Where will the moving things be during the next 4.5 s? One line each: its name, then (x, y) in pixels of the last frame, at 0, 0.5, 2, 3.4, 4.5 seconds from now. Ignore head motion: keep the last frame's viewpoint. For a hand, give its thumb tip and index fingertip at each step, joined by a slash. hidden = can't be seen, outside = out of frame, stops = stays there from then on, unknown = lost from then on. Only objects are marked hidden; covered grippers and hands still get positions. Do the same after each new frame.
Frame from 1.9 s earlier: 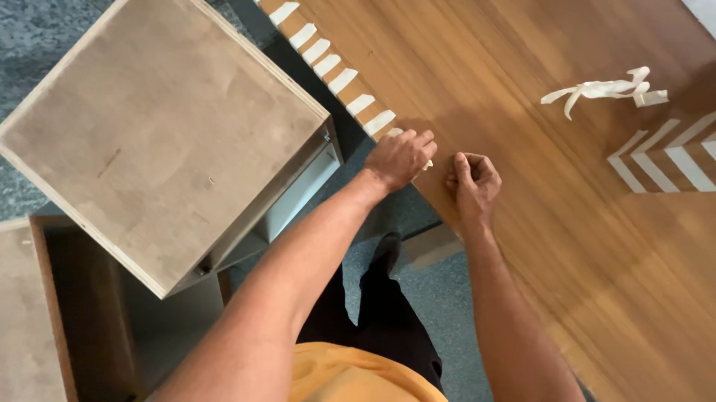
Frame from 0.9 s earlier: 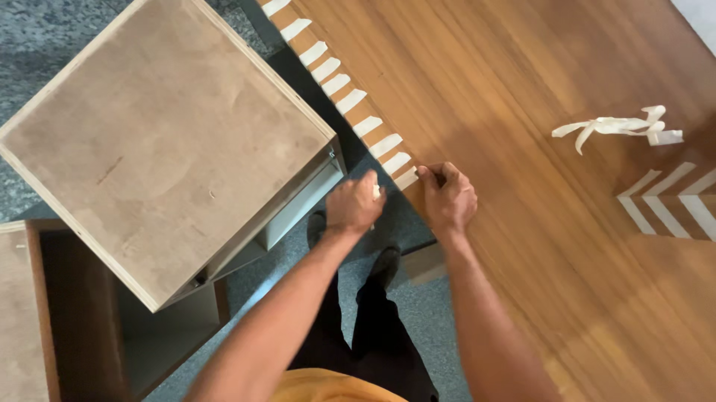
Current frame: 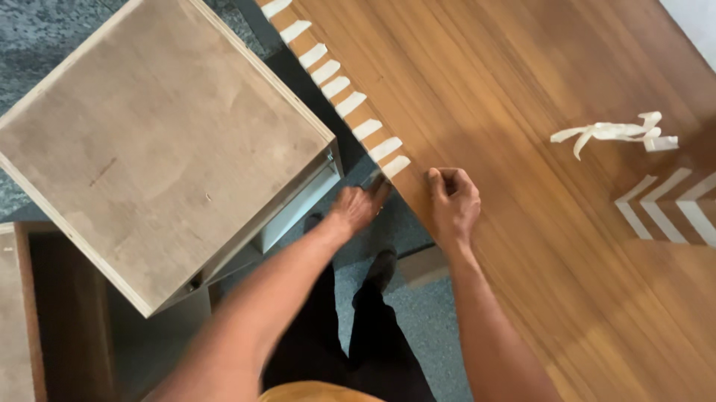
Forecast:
wad of masking tape: (401, 181) (390, 177) (368, 262) (363, 239) (368, 180)
twisted bunch of tape strips: (612, 132) (612, 132) (456, 175) hidden hidden
short masking tape strip: (395, 166) (395, 166) (395, 166) (395, 166) (363, 160)
left hand: (372, 199)/(382, 186) (381, 168)/(400, 157) (365, 235)/(363, 196) (369, 191)/(366, 200) (369, 187)/(375, 162)
right hand: (432, 171)/(435, 175) (422, 163)/(426, 168) (458, 202)/(459, 197) (403, 205)/(408, 204) (436, 149)/(435, 158)

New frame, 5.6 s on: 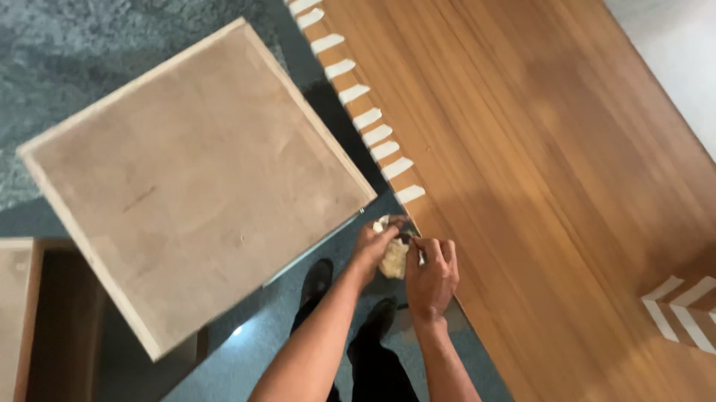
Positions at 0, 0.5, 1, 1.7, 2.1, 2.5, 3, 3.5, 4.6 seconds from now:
wad of masking tape: (393, 257) (390, 260) (388, 256) (404, 249) (379, 274) (396, 262) (384, 267) (394, 255) (395, 251)
small dark metal blade: (407, 238) (411, 232) (404, 227) (418, 214) (426, 206) hidden hidden hidden hidden
short masking tape strip: (409, 194) (409, 194) (409, 194) (409, 194) (409, 194) (409, 194) (390, 209) hidden hidden
short masking tape strip: (397, 168) (397, 168) (397, 168) (397, 168) (397, 168) (397, 168) (397, 168) (397, 168) (385, 179)
left hand: (400, 230)/(407, 223) (401, 228)/(409, 224) (402, 222)/(402, 227) (396, 213)/(402, 214) (377, 242)/(377, 246) (387, 220)/(391, 223) (393, 220)/(396, 212) (380, 217)/(389, 217) (388, 208)/(395, 213)
right hand: (414, 246)/(420, 248) (408, 238)/(413, 244) (403, 237)/(408, 242) (431, 249)/(434, 240) (424, 207)/(431, 206) (425, 207)/(429, 197) (389, 219)/(395, 216) (401, 214)/(400, 203) (396, 174)/(401, 173)

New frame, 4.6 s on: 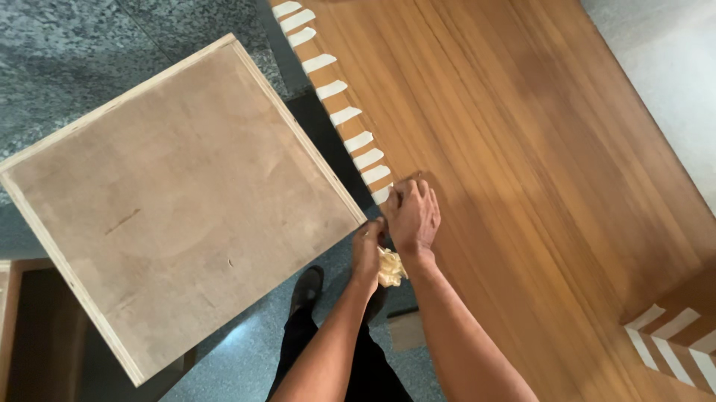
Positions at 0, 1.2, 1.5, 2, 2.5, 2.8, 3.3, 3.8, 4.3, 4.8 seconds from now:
wad of masking tape: (388, 267) (357, 254) (360, 264) (417, 358) outside outside outside outside outside outside
short masking tape strip: (383, 194) (398, 204) (400, 239) hidden hidden hidden hidden hidden hidden hidden
left hand: (383, 222)/(390, 228) (381, 208)/(370, 207) (386, 218)/(374, 215) (474, 338)/(454, 325) outside outside outside outside outside outside
right hand: (393, 190)/(399, 189) (400, 219)/(399, 216) (398, 257)/(397, 252) (445, 348)/(466, 339) outside outside outside outside outside outside

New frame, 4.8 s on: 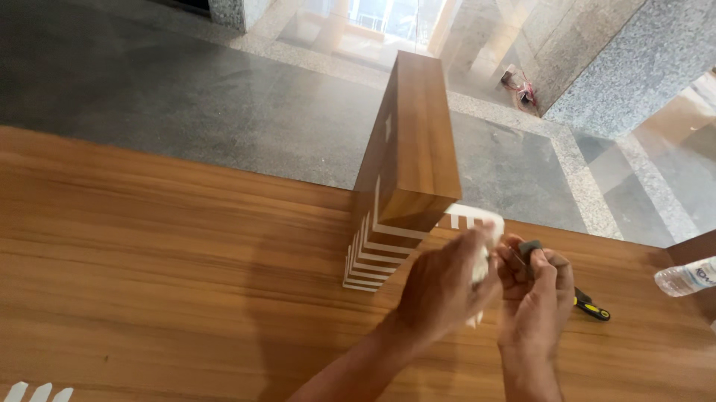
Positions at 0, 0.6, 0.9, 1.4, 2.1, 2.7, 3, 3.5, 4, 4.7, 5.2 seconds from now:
wad of masking tape: (479, 279) (505, 281) (486, 336) (444, 291) (451, 288) (454, 288) (440, 283) (377, 244) (347, 230) (395, 279) (398, 295)
small dark metal blade: (529, 249) (511, 254) (516, 257) (432, 201) (456, 206) (476, 211) (490, 241) (450, 221) (430, 214) (434, 216) (448, 231)
long masking tape strip: (475, 214) (482, 212) (500, 270) hidden hidden hidden hidden hidden hidden hidden hidden
long masking tape strip: (399, 232) (399, 232) (399, 232) (399, 232) (399, 232) (413, 203) (426, 207) (368, 188) (311, 175) hidden hidden
long masking tape strip: (388, 248) (388, 248) (388, 248) (388, 248) (388, 248) (388, 248) (388, 248) (388, 248) (388, 248) (388, 248) (390, 229)
left hand: (499, 265)/(493, 224) (518, 270)/(502, 247) (518, 306)/(501, 296) (443, 252)/(432, 243) (447, 238)/(440, 222) (467, 233)/(454, 231) (461, 214)/(443, 230) (385, 186)/(380, 171) (323, 193)/(322, 170) (386, 236)/(393, 229) (402, 248)/(403, 244)
right hand: (540, 253)/(541, 249) (517, 255)/(519, 249) (522, 258)/(522, 254) (437, 195)/(435, 200) (456, 202)/(452, 189) (459, 198)/(458, 196) (473, 223)/(473, 225) (449, 219)/(444, 215) (433, 209)/(430, 209) (435, 212)/(432, 215) (435, 215)/(430, 216)

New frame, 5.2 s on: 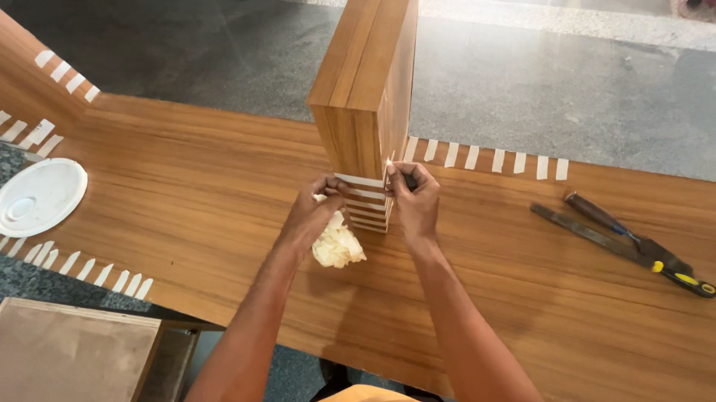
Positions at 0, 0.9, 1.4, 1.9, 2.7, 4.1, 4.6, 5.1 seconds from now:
wad of masking tape: (337, 246) (314, 214) (288, 242) (325, 246) (372, 251) (374, 237) (367, 210) (367, 207)
small dark metal blade: (409, 181) (412, 170) (414, 164) (408, 155) hidden (394, 202) (395, 202) (417, 221)
long masking tape strip: (360, 181) (321, 176) (293, 187) (336, 214) hidden hidden hidden hidden
long masking tape strip: (365, 193) (365, 193) (365, 193) (365, 193) (378, 185) hidden hidden hidden
left hand: (343, 200)/(347, 195) (303, 175)/(314, 177) (276, 202)/(281, 208) (323, 201)/(323, 216) (394, 198)/(393, 206) (385, 199)/(381, 195) (378, 196)/(371, 189) (381, 199)/(377, 192)
right hand: (391, 163)/(388, 165) (375, 203)/(384, 177) (415, 165)/(418, 157) (407, 159)/(402, 158) (409, 219)/(409, 222) (390, 206)/(382, 201) (393, 201)/(389, 198) (408, 221)/(405, 219)

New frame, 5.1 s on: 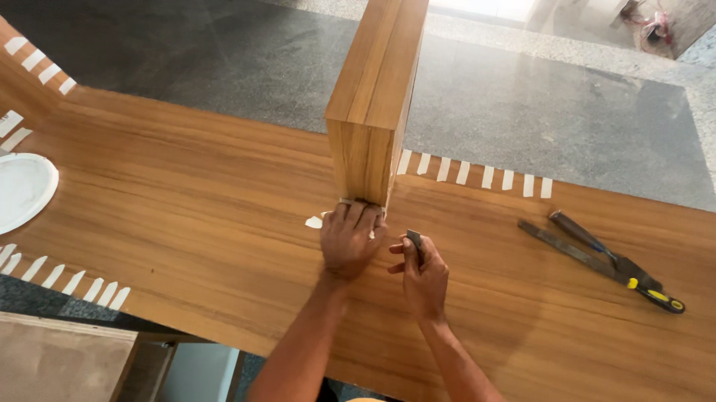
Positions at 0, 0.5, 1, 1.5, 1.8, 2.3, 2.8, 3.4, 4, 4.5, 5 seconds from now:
wad of masking tape: (367, 224) (366, 221) (366, 218) (351, 224) (342, 228) (329, 193) (294, 202) (365, 282) (387, 275) (392, 261) (356, 219)
small dark metal blade: (414, 240) (417, 244) (419, 245) (416, 229) (415, 228) (413, 202) (408, 197) (409, 191) hidden hidden hidden
long masking tape strip: (366, 212) (366, 212) (366, 212) (366, 212) (366, 212) (327, 156) hidden hidden hidden hidden hidden
long masking tape strip: (370, 211) (370, 211) (370, 211) (370, 211) (370, 211) (370, 211) (370, 211) (370, 211) (370, 211) (407, 224) (347, 178)
left hand: (381, 216)/(377, 210) (381, 214)/(377, 207) (377, 210)/(367, 205) (367, 192)/(362, 188) (319, 191)/(318, 192) (313, 144)/(307, 147) (264, 166)/(260, 167) (362, 236)/(367, 231) (407, 221)/(399, 226) (418, 209)/(410, 221) (356, 173)/(360, 167)
right hand: (405, 239)/(401, 238) (408, 243)/(402, 241) (410, 244)/(406, 241) (407, 229)/(402, 229) (407, 230)/(401, 229) (408, 201)/(407, 200) (414, 190)/(413, 189) (418, 182)/(414, 184) (431, 187)/(430, 181) (427, 240)/(424, 236) (430, 207)/(425, 202)

